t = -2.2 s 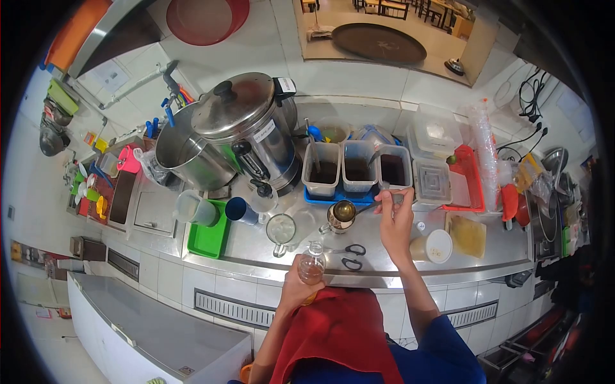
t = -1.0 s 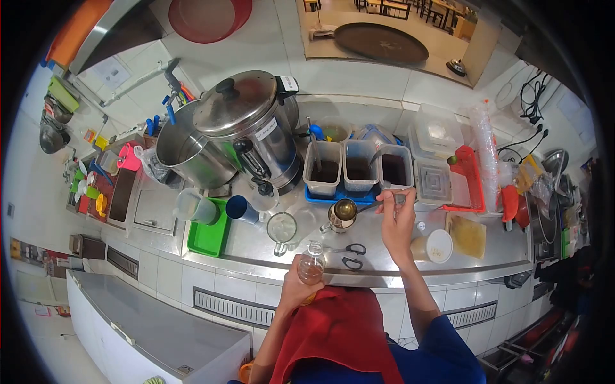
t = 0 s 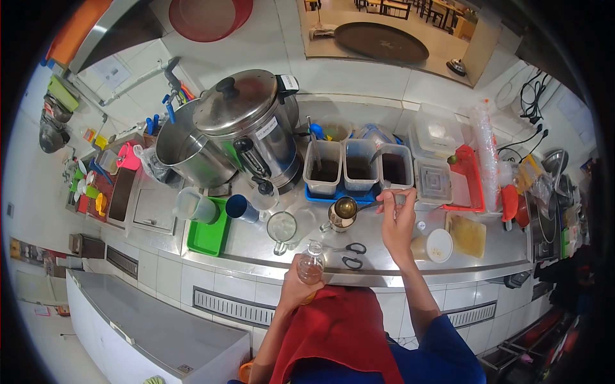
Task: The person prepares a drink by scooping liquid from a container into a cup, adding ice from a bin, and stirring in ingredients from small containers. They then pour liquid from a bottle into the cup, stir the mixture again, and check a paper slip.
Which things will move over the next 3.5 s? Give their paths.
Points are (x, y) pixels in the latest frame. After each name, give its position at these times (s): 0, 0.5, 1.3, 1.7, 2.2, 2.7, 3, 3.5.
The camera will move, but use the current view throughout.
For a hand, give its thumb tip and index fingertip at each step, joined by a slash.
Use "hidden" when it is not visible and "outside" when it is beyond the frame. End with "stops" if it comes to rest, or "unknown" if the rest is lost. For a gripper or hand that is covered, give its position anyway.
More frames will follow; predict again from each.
clear bottle of amber syrup: (310, 269) (309, 268) (305, 270) (303, 278) (322, 279) (331, 277) (365, 270) (404, 254)
small metal ladle: (347, 207) (347, 205) (353, 183) hidden hidden hidden hidden hidden
small white bottle cap: (421, 226) (421, 226) (421, 226) (421, 226) (421, 226) (413, 246) (402, 270) (422, 256)
left hand: (326, 280)/(311, 261) (323, 280)/(309, 260) (320, 285)/(308, 259) (321, 292)/(305, 269) (337, 285)/(323, 265) (346, 286)/(336, 267) (374, 280)/(368, 256) (409, 268)/(412, 243)
right hand: (388, 193)/(391, 195) (361, 244)/(370, 247) (428, 177)/(424, 177) (334, 139)/(335, 133) (394, 254)/(399, 242) (391, 221)/(394, 214) (402, 276)/(398, 264) (425, 256)/(428, 245)

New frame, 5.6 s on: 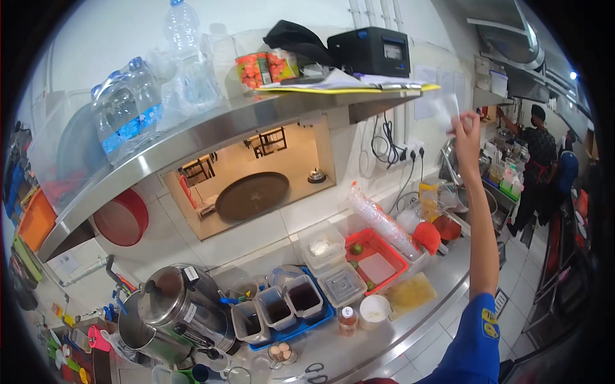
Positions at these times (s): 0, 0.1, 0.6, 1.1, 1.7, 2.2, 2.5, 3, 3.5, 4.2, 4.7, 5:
white paper order slip: (445, 108) (433, 170) (388, 287) (343, 283) (267, 155) (275, 127) hidden hidden hidden hidden hidden hidden
clear plastic measuring jug: (217, 360) (217, 360) (217, 360) (217, 360) (217, 360) (217, 360) (217, 360) (217, 360) (217, 360) (205, 381) (124, 335) (157, 326)
left hand: outside/(310, 383) outside/(314, 381) (355, 278)/(361, 267) (327, 287)/(323, 276) (295, 325)/(286, 311) outside outside outside outside outside (137, 328)/(134, 327) (168, 335)/(165, 336)
right hand: (452, 117)/(460, 113) (446, 170)/(451, 155) (395, 275)/(377, 249) (338, 273)/(321, 249) (275, 152)/(277, 149) (276, 127)/(281, 125) (274, 115)/(278, 112) (284, 117)/(286, 114) (225, 347)/(225, 345) (220, 383)/(221, 382) (245, 380)/(249, 379) outside

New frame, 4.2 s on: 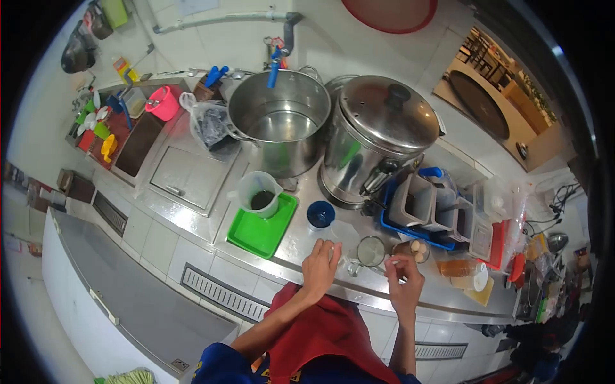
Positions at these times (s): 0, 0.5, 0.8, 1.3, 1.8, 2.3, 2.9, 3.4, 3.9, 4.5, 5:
clear plastic measuring jug: (340, 237) (252, 112) (280, 122) (287, 115) (264, 98) (382, 273) (413, 283) (412, 277) (412, 278) stops
left hand: (337, 246)/(332, 248) (294, 115)/(285, 111) (289, 140)/(281, 139) (271, 111)/(271, 114) (232, 87)/(235, 96) (353, 282)/(348, 295) (408, 282)/(399, 288) (413, 273)/(400, 277) (414, 274)/(401, 278) (418, 270)/(402, 279) (420, 271)/(404, 281)
right hand: (387, 263)/(390, 262) (422, 277)/(425, 278) (420, 304)/(422, 306) (424, 302)/(424, 303) (422, 307)/(425, 306) (438, 316)/(439, 315) (455, 330)/(457, 330) stops

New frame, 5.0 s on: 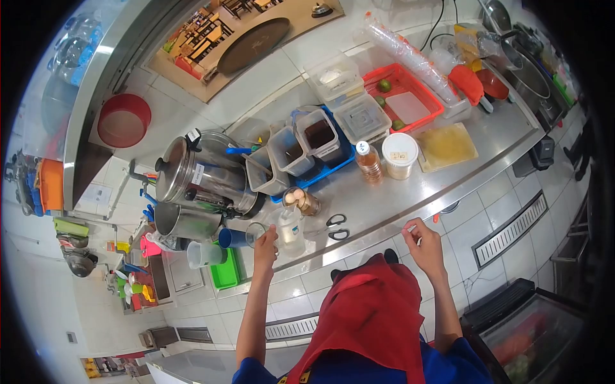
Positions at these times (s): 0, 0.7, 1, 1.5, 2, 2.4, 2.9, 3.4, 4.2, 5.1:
clear plastic measuring jug: (290, 230) (288, 230) (276, 252) (256, 266) (255, 267) (254, 268) (254, 268) (254, 268) (253, 265) (216, 274)
left hand: (272, 223)/(279, 238) (272, 238)/(280, 246) (255, 262)/(266, 269) (234, 262)/(246, 275) (233, 256)/(242, 271) (234, 254)/(240, 270) (234, 254)/(239, 270) (234, 253)/(238, 270) (234, 261)/(241, 272) (212, 287)/(219, 289)
right hand: (405, 231)/(409, 229) (401, 229)/(404, 227) (392, 228)/(396, 226) (391, 227)/(394, 225) (398, 228)/(401, 226) (396, 226)/(399, 225) (394, 226)/(397, 224) (390, 225)/(393, 224) (373, 228)/(376, 226) (253, 146)/(254, 139)

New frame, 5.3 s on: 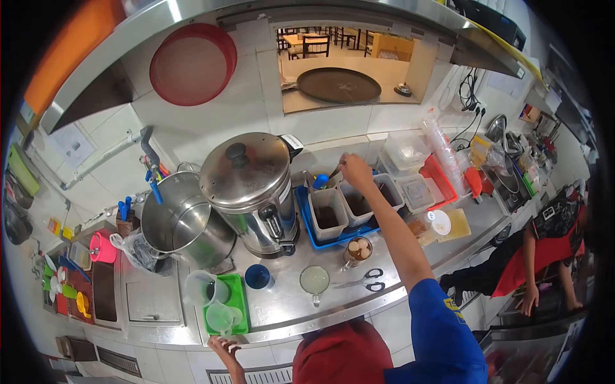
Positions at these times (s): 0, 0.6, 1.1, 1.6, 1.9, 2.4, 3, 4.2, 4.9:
long metal stirring spoon: (332, 175) (322, 172) (383, 210) (359, 246) (361, 246) (364, 248) (362, 249) (364, 251) (370, 244)
left hand: (213, 339)/(217, 337) (268, 379)/(274, 380) (274, 370)/(283, 372) (266, 370)/(276, 373) (268, 379)/(278, 381) (272, 379)/(283, 380) (273, 377)/(284, 378) stops
right hand: (341, 168)/(342, 163) (313, 158)/(313, 159) (403, 198)/(398, 193) (371, 238)/(367, 238) (371, 238)/(368, 239) (371, 238)/(371, 239) (371, 241)/(371, 243) (372, 242)/(372, 246) (385, 226)/(387, 227)

